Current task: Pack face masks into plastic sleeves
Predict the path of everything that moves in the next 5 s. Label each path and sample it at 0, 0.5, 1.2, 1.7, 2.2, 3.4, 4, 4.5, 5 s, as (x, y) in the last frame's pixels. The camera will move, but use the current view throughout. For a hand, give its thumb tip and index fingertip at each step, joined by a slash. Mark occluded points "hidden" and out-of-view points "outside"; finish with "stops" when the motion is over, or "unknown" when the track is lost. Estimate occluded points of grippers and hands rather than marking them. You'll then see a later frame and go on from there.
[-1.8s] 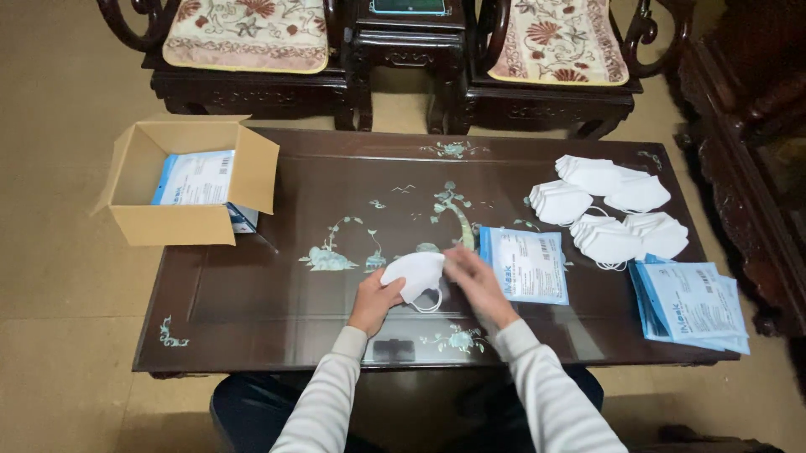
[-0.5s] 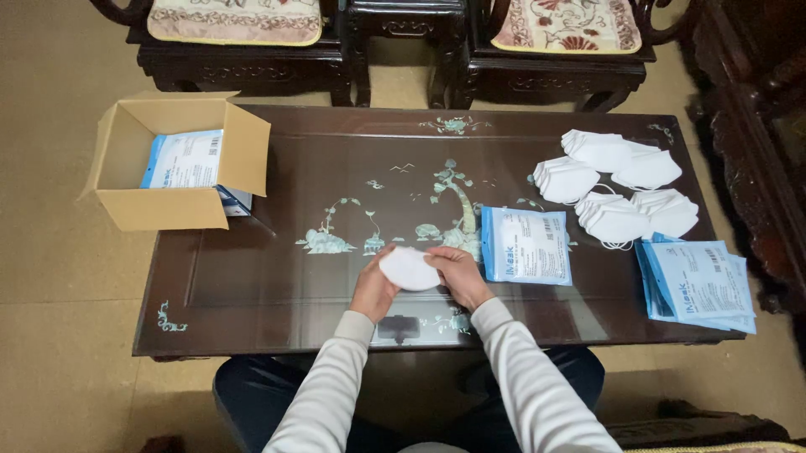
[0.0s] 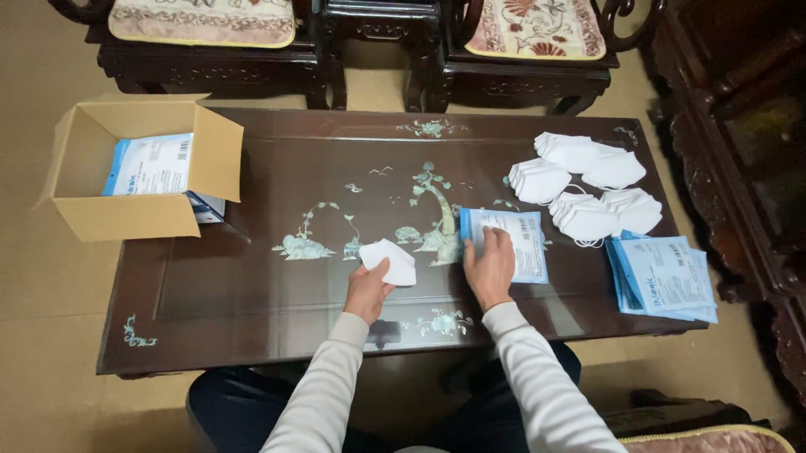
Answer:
white folded face mask: (389, 262) (406, 265) (401, 269) hidden hidden hidden hidden hidden hidden
blue and white plastic sleeve: (505, 245) (484, 250) (425, 263) (428, 260) (426, 261) (176, 156) (139, 169) (145, 161) (145, 161)
stack of white face masks: (584, 218) (584, 218) (584, 218) (584, 218) (584, 218) (584, 218) (584, 218) (584, 218) (548, 234)
left hand: (389, 257)/(383, 257) (404, 258)/(404, 259) (395, 247)/(399, 253) (436, 255)/(424, 252) (428, 252)/(422, 251) (131, 163)/(102, 136) (150, 168)/(152, 175) (344, 260)/(332, 242) (344, 260)/(332, 243)
right hand: (469, 241)/(485, 228) (470, 252)/(475, 245) (436, 255)/(445, 234) (438, 259)/(448, 232) (436, 259)/(441, 233) (456, 261)/(476, 240) (452, 260)/(469, 241) (562, 238)/(572, 215) (554, 238)/(558, 224)

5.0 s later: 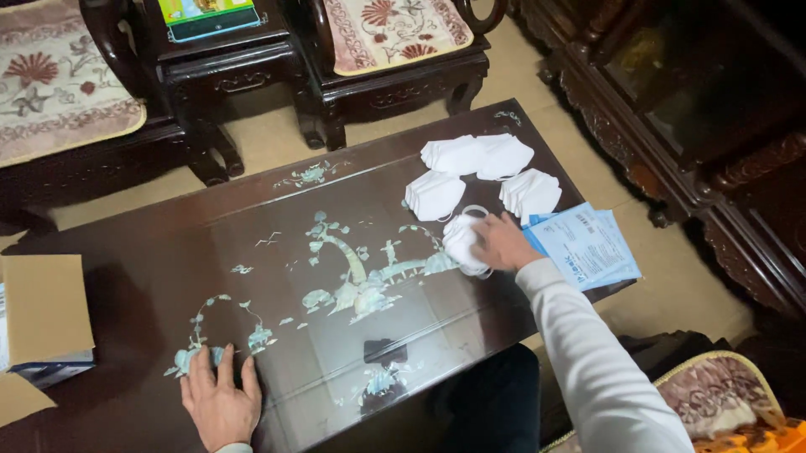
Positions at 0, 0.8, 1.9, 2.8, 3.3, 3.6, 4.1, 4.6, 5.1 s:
stack of white face masks: (467, 242) (360, 320) (123, 392) stops
white folded face mask: hidden hidden hidden (319, 316) (317, 320) (316, 320) (321, 338) stops
left hand: (249, 362)/(229, 349) (328, 362)/(298, 338) (128, 410)/(80, 427) (320, 335)/(318, 335) (318, 337)/(320, 335) (316, 343)/(318, 336) (264, 333)/(305, 319) (311, 333)/(307, 330) (318, 330)/(313, 328)
right hand: (471, 247)/(472, 230) (358, 325)/(362, 301) (387, 319)/(405, 288) (324, 326)/(329, 329) (327, 335)/(329, 336) (329, 338)/(328, 335) (335, 327)/(342, 311) (529, 269)/(546, 257) (546, 266)/(547, 266)

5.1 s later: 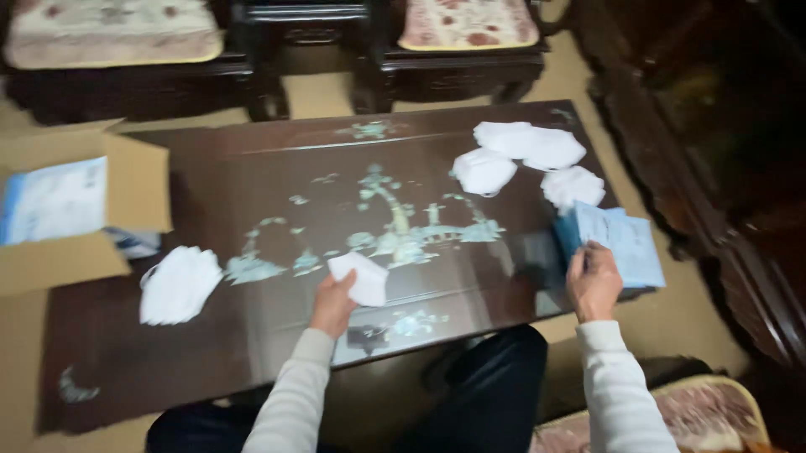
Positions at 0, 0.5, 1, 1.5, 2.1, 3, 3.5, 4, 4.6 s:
white folded face mask: (359, 277) (360, 279) (384, 282) (366, 276) hidden hidden hidden hidden hidden
blue and white plastic sleeve: (613, 243) (449, 250) (421, 254) (387, 276) (378, 278) (380, 280) (418, 268) (472, 248) (471, 247)
left hand: (360, 267)/(351, 266) (357, 267)/(353, 265) (383, 271)/(382, 270) (359, 277)/(360, 281) (377, 282)/(371, 287) (375, 280)/(369, 287) (297, 289)/(296, 285) (249, 278)/(249, 276) (177, 301)/(139, 294)
right hand: (581, 251)/(580, 252) (422, 262)/(433, 250) (406, 282)/(406, 272) (364, 295)/(370, 298) (384, 271)/(389, 248) (374, 282)/(379, 254) (405, 269)/(416, 246) (458, 248)/(467, 229) (452, 247)/(466, 228)

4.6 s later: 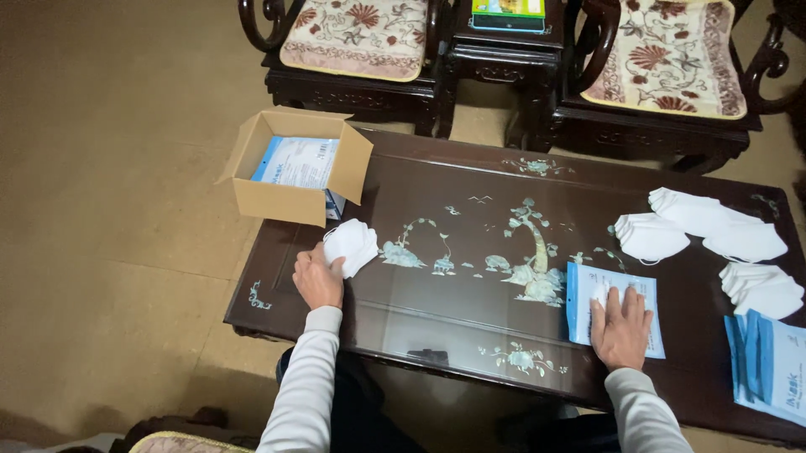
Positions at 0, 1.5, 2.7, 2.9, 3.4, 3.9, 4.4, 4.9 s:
blue and white plastic sleeve: (613, 310) (613, 310) (614, 309) (612, 311) (558, 298) (510, 296) stops
white folded face mask: (345, 248) (492, 279) (483, 295) (483, 297) (510, 315) (483, 299) hidden hidden
left hand: (342, 261)/(321, 246) (483, 292)/(483, 289) (482, 285)/(476, 286) (483, 286)/(477, 286) (513, 307)/(510, 309) (477, 276)/(475, 283) (507, 294)/(496, 298) (500, 292)/(496, 296)
right hand: (594, 303)/(613, 289) (496, 291)/(499, 297) (580, 295)/(598, 288) (568, 307)/(591, 298) (536, 311)/(539, 308) (512, 295)/(524, 279) (510, 298)/(521, 272) (507, 299)/(517, 274)

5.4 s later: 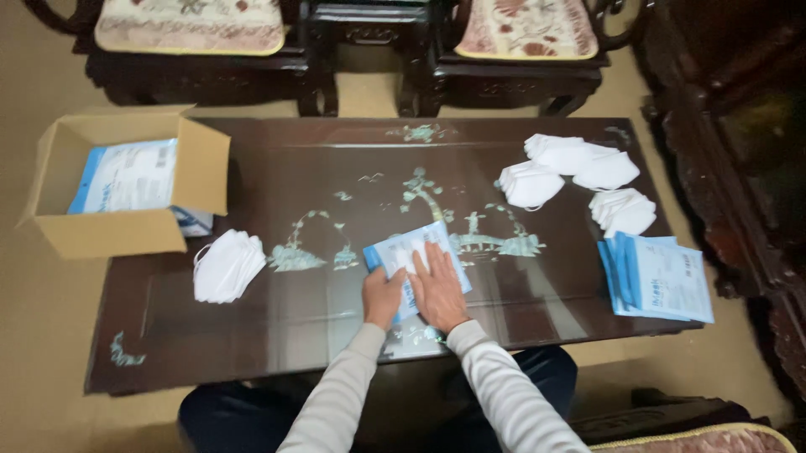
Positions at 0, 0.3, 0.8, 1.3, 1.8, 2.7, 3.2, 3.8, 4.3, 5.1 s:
blue and white plastic sleeve: (417, 271) (427, 270) (530, 261) stops
white folded face mask: hidden hidden hidden (227, 265) (223, 263) (398, 251) (390, 252) (400, 281) (387, 275) (388, 275)
left hand: (404, 271)/(400, 273) (343, 266)/(338, 264) (342, 276)/(340, 270) (222, 278)/(197, 268) (213, 278)/(215, 267) (395, 261)/(392, 258) (390, 265)/(389, 268) (389, 280)/(390, 273) (387, 264)/(384, 265) (387, 265)/(385, 264)
right hand: (411, 276)/(414, 252) (413, 275)/(425, 250) (519, 269)/(525, 246) (514, 262)/(523, 253) (512, 262)/(521, 252) (400, 258)/(402, 262) (397, 262)/(398, 268) (419, 255)/(410, 255) (411, 263)/(417, 255) (498, 266)/(504, 265)

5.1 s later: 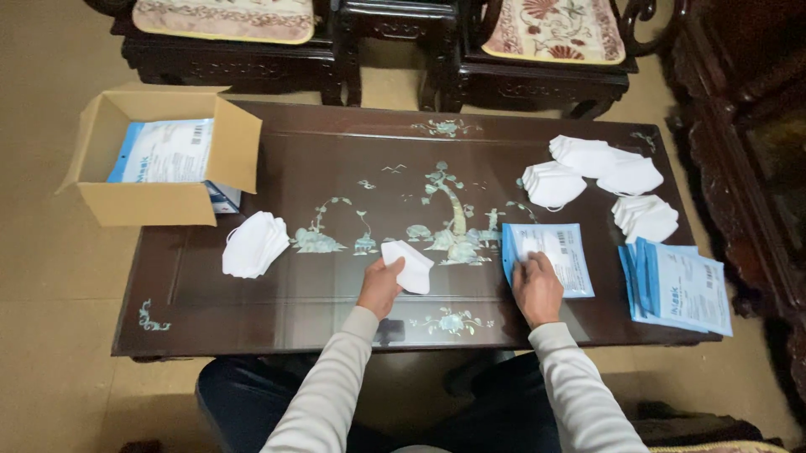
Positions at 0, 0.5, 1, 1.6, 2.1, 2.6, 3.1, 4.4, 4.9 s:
blue and white plastic sleeve: (548, 260) (460, 256) (428, 266) (431, 263) (432, 263) (430, 264) (434, 263) (545, 260) (545, 260)
white folded face mask: (407, 266) (422, 271) (402, 272) hidden hidden hidden hidden hidden hidden
white folded face mask: hidden hidden hidden hidden hidden hidden hidden (250, 242) (409, 247)
left hand: (407, 255)/(404, 255) (421, 267)/(417, 268) (397, 248)/(390, 259) (429, 260)/(418, 261) (420, 261)/(415, 264) (422, 261)/(416, 263) (379, 258)/(366, 247) (248, 252)/(245, 246) (398, 245)/(399, 252)
right hand: (516, 264)/(522, 264) (444, 267)/(447, 266) (431, 262)/(439, 241) (431, 263)/(439, 236) (429, 265)/(435, 237) (424, 265)/(430, 240) (422, 266)/(435, 240) (528, 260)/(558, 239) (416, 257)/(415, 261)

